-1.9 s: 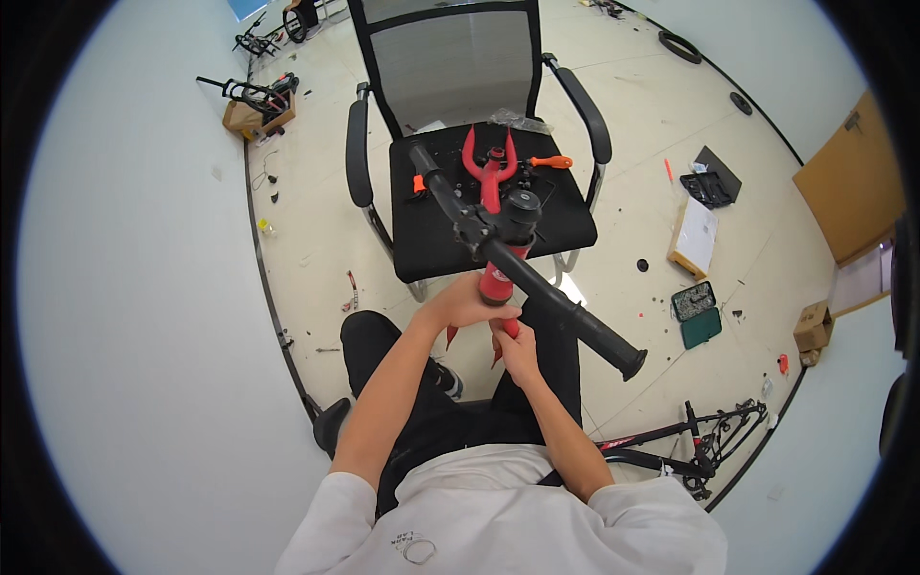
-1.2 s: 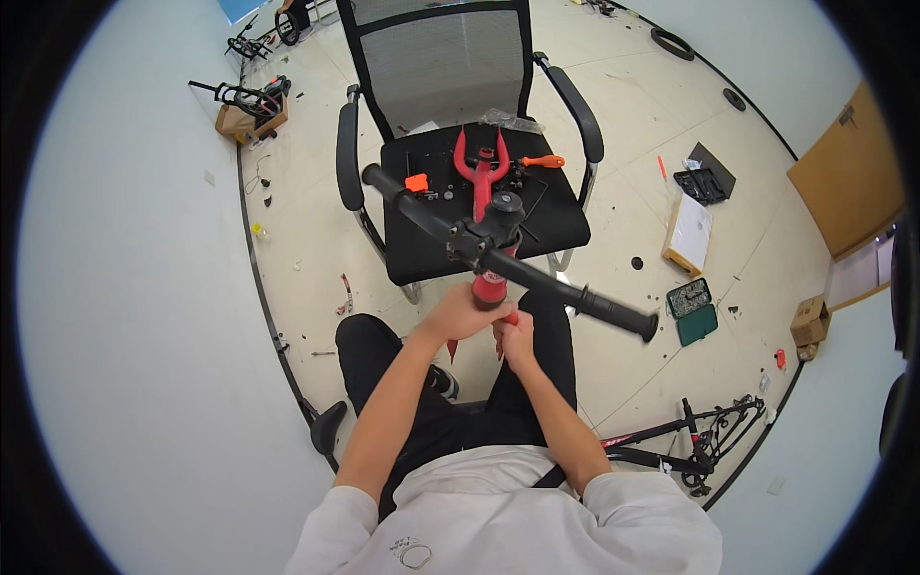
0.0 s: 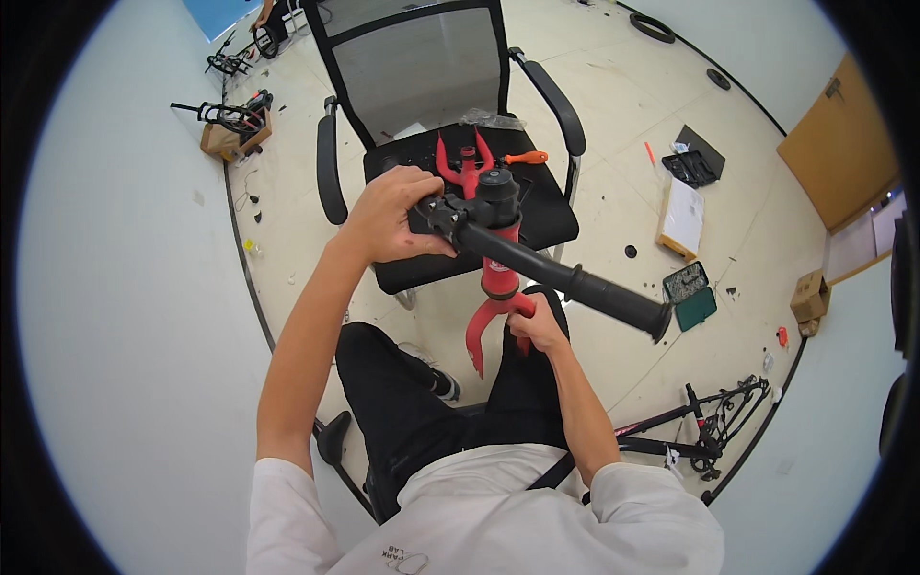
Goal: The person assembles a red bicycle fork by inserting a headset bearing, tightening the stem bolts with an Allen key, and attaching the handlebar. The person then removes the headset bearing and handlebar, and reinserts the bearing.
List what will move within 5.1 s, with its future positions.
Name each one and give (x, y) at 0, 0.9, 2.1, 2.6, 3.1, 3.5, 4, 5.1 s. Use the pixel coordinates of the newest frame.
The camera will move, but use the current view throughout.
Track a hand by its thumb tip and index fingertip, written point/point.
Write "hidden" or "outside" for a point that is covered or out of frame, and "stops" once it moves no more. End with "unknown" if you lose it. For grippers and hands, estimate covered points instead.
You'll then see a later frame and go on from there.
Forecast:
red bicycle frame with fork and black handlebar: (500, 267) (466, 272) (454, 293) (454, 296) (458, 242) (462, 199) (479, 137) (439, 9)
left hand: (452, 252)/(436, 202) (429, 264)/(384, 262) (445, 234)/(407, 233) (367, 247)/(368, 232) (450, 307)/(450, 307) (448, 278)/(455, 293) (452, 233)/(458, 267) (406, 72)/(403, 128)
right hand: (506, 315)/(511, 319) (474, 311)/(481, 320) (466, 330)/(472, 334) (463, 329)/(472, 335) (475, 290)/(491, 312) (486, 270)/(491, 293) (503, 237)/(507, 272) (481, 101)/(466, 135)

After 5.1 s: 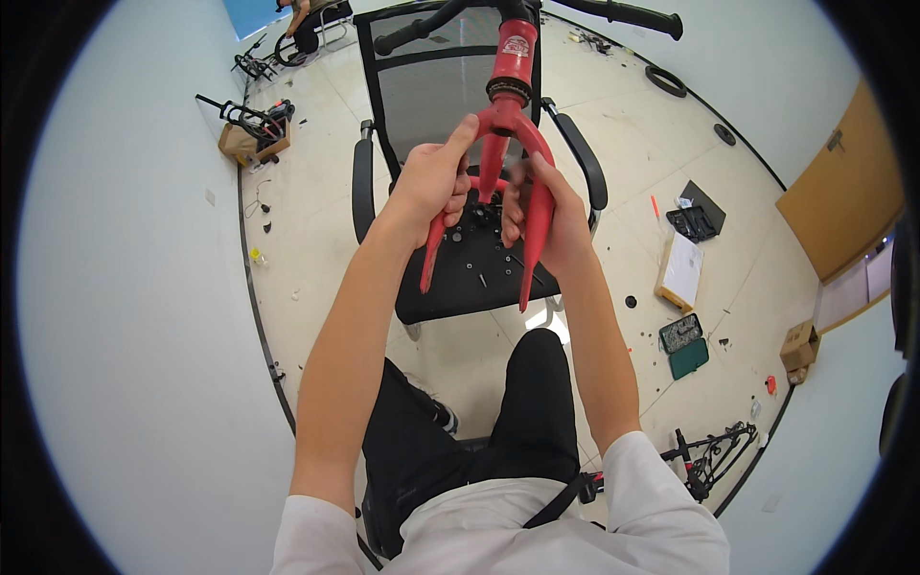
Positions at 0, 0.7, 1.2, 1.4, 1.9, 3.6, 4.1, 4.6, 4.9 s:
red bicycle frame with fork and black handlebar: (513, 60) (525, 66) (537, 81) (555, 92) (569, 100) (569, 112) (582, 118) (598, 127) (612, 133)
left hand: (472, 115)/(460, 168) (479, 131)/(467, 182) (493, 152)/(483, 206) (511, 169)/(499, 222) (522, 174)/(512, 226) (527, 198)/(519, 246) (541, 203)/(528, 252) (561, 212)/(547, 264) (572, 219)/(561, 267)
right hand: (539, 155)/(520, 184) (526, 222)/(525, 244) (581, 172)/(579, 167) (563, 156)/(561, 139) (570, 159)/(569, 147) (572, 180)/(570, 162) (575, 180)/(577, 166) (591, 188)/(596, 176) (605, 188)/(609, 177)

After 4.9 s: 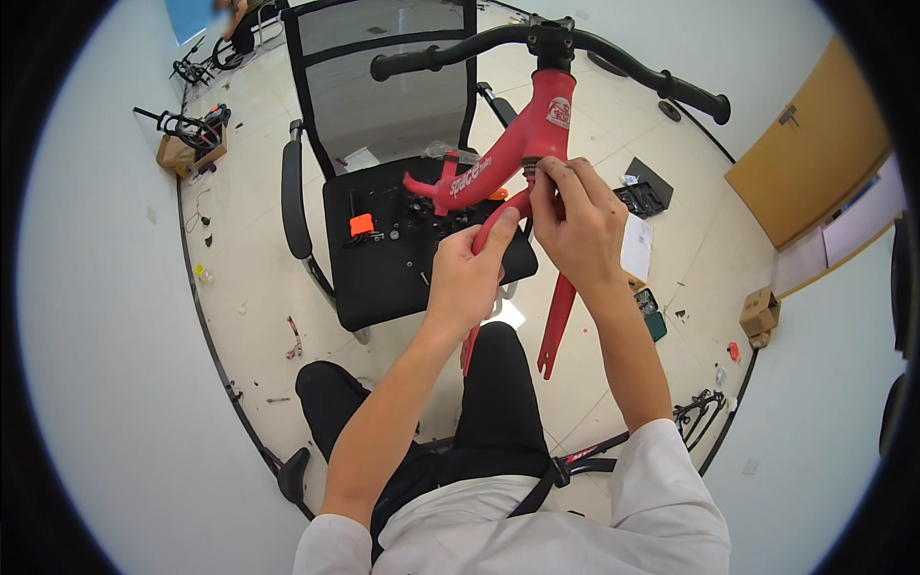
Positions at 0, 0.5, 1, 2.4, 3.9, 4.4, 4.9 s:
red bicycle frame with fork and black handlebar: (551, 115) (548, 126) (503, 122) (357, 79) (302, 256) (319, 275) (360, 249)
left hand: (509, 211)/(501, 263) (511, 220)/(505, 268) (458, 223)/(459, 272) (255, 247)/(265, 244) (304, 243)/(298, 246) (326, 267)/(318, 267) (374, 240)/(362, 238)
right hand: (545, 175)/(548, 164) (611, 197)/(600, 189) (611, 219)/(596, 221) (310, 201)/(320, 237) (383, 331)/(384, 329) (464, 290)/(462, 291) (467, 263)/(469, 258)

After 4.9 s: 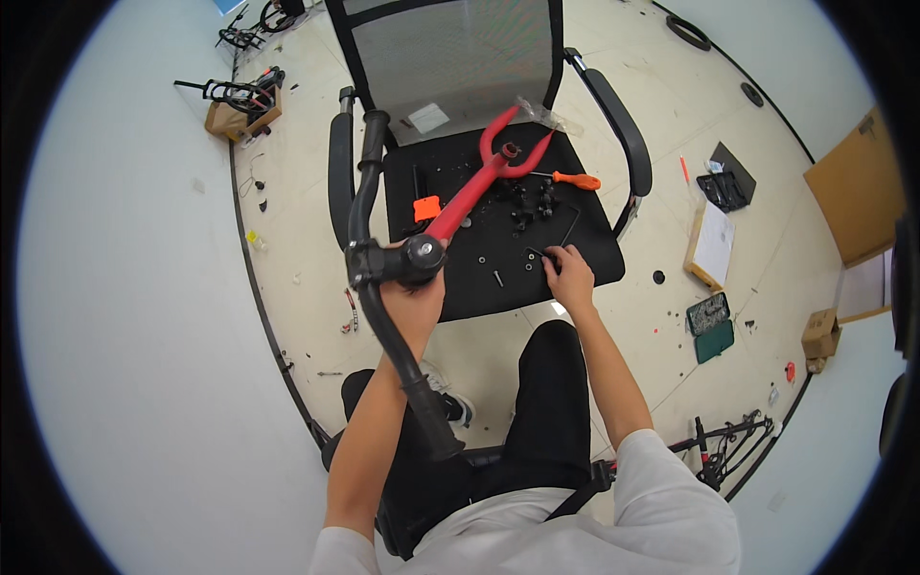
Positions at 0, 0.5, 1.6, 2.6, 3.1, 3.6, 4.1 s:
red bicycle frame with fork and black handlebar: (425, 256) (334, 156) (430, 335) (476, 294) (458, 298) (463, 305) (499, 312)
long black Allen key: (543, 256) (546, 256) (541, 254) (547, 252) (557, 289) (543, 309) hidden
left hand: (443, 247)/(428, 242) (363, 143)/(328, 127) (447, 324)/(428, 325) (488, 283)/(475, 285) (467, 299)/(453, 294) (467, 318)/(448, 303) (505, 347)/(482, 311)
right hand: (547, 260)/(550, 254) (539, 258)/(540, 254) (548, 259)/(548, 253) (550, 257)/(552, 253) (547, 285)/(551, 286) (541, 311)/(539, 311) (519, 299)/(497, 308)

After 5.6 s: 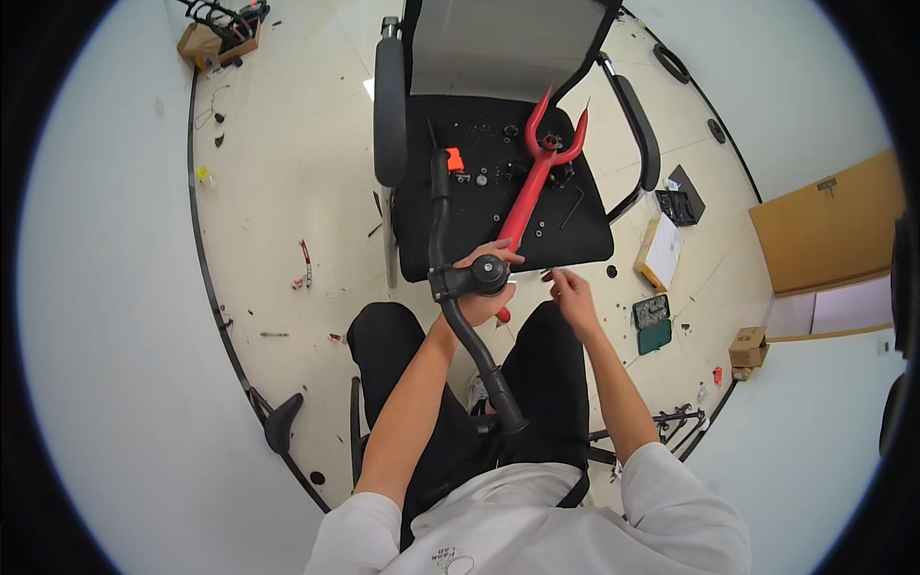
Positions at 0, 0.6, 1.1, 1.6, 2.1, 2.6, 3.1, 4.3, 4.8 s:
red bicycle frame with fork and black handlebar: (497, 264) (501, 268) (483, 256) (493, 249) (478, 251) (476, 247) (488, 239) (494, 241) (497, 241)
long black Allen key: (552, 275) (567, 243) hidden hidden hidden (565, 190) (601, 220) (525, 182) (490, 196)
left hand: (512, 286)/(510, 272) (511, 288)/(510, 281) (495, 279)/(486, 266) (500, 282)/(495, 265) (484, 281)/(478, 263) (489, 274)/(483, 258) (508, 269)/(503, 250) (520, 270)/(515, 243) (520, 270)/(519, 238)
right hand: (554, 269)/(544, 283) (569, 238)/(562, 245) (557, 210)/(556, 212) (556, 201)/(557, 203) (552, 187)/(557, 192) (566, 197)/(571, 195) (597, 206)/(597, 217) (537, 123)/(553, 162) (501, 172)/(524, 178)

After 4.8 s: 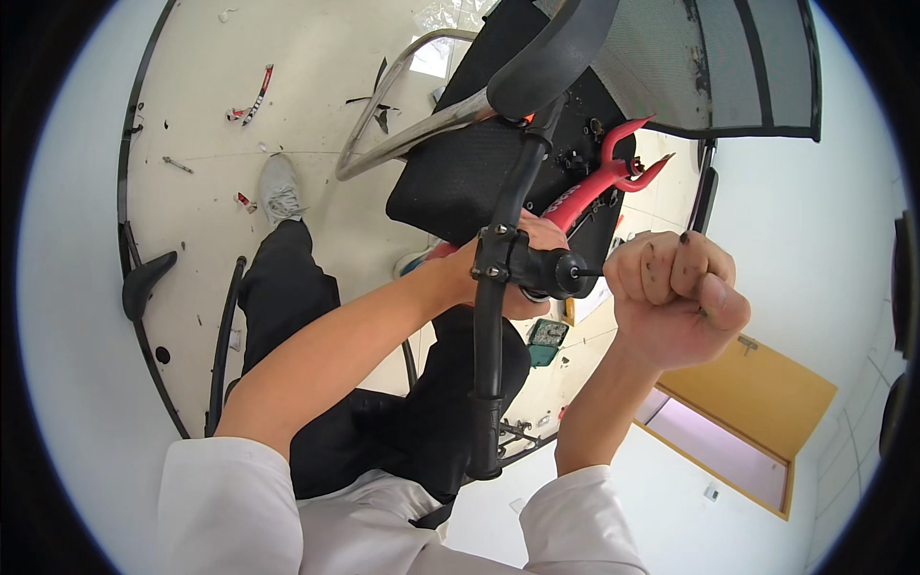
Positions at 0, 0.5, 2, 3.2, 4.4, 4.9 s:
long black Allen key: (647, 272) (657, 278) (647, 284) (662, 293) (661, 297) (664, 306)
left hand: (534, 292)/(562, 264) (539, 295)/(563, 266) (543, 302)/(555, 278) stops
right hand: (704, 289)/(692, 291) (741, 335)/(742, 241) (735, 303)/(688, 272) (755, 322)/(746, 257) (762, 359)/(756, 250) (738, 334)/(711, 295)

